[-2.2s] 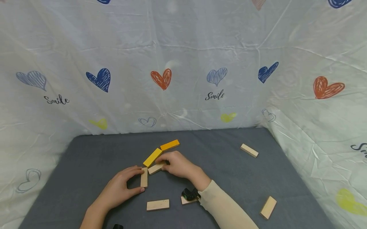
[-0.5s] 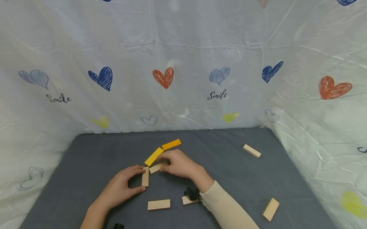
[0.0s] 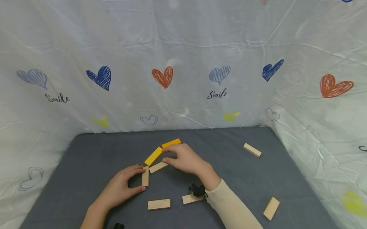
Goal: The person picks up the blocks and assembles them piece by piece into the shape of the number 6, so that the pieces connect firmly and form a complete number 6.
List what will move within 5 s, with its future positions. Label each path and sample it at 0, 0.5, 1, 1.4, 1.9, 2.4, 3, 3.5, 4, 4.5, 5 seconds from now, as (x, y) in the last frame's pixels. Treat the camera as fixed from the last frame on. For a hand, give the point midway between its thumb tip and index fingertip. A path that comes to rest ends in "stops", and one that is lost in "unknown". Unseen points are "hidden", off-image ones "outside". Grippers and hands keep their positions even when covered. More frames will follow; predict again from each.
right hand: (161, 157) (164, 149) (174, 142) (190, 141) (208, 143) (221, 145) (233, 149) (243, 149) (248, 149) (251, 149) (253, 149)

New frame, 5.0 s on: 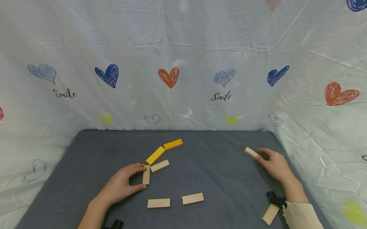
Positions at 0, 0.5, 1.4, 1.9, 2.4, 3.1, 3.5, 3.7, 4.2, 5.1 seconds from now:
plain wooden block: (253, 153) (253, 153) (255, 154) (255, 154) (253, 152) (245, 151) (241, 150) (239, 148) (232, 149) (221, 151)
right hand: (255, 153) (256, 154) (256, 155) (257, 155) (256, 153) (248, 151) (244, 150) (241, 149) (235, 150) (223, 152)

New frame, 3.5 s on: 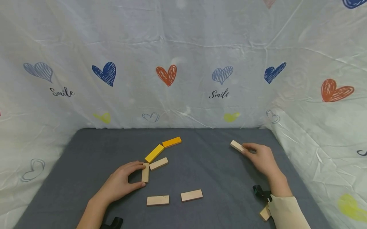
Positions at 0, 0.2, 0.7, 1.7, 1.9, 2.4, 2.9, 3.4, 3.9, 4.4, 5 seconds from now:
plain wooden block: (239, 147) (237, 146) (230, 146) (219, 148) (216, 149) (211, 149) (206, 150) (201, 150) (196, 152) (189, 155) (183, 156)
right hand: (241, 148) (239, 146) (233, 147) (221, 150) (217, 150) (212, 151) (207, 151) (202, 151) (197, 154) (190, 156) (184, 158)

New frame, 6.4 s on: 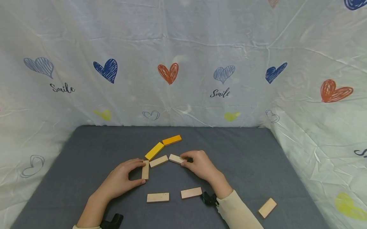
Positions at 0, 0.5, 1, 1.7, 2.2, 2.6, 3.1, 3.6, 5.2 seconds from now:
right hand: (178, 161) (178, 162) (178, 162) (183, 160) (191, 160) (200, 161) (208, 163) (218, 166) (243, 179)

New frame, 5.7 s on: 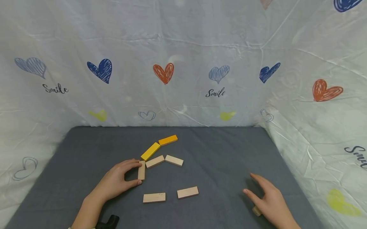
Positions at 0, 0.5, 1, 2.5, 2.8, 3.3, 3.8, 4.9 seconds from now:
plain wooden block: (257, 211) (257, 211) (257, 211) (260, 206) (260, 205) (258, 202) (253, 195) (240, 186)
right hand: (245, 182) (251, 189) (256, 195) (260, 204) (259, 204) (258, 202) (253, 196) (241, 188)

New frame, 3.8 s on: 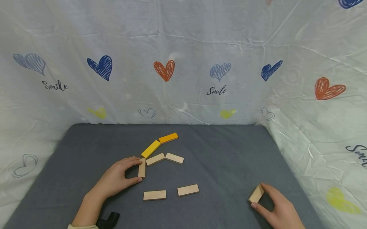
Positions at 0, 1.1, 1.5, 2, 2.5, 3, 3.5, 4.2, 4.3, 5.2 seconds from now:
plain wooden block: (256, 194) (244, 186) (240, 184) (236, 181) (232, 178) (228, 176) (221, 173) (212, 170) (211, 170) (199, 168)
right hand: (254, 194) (241, 186) (238, 185) (235, 182) (230, 179) (226, 176) (220, 173) (211, 170) (210, 170) (198, 169)

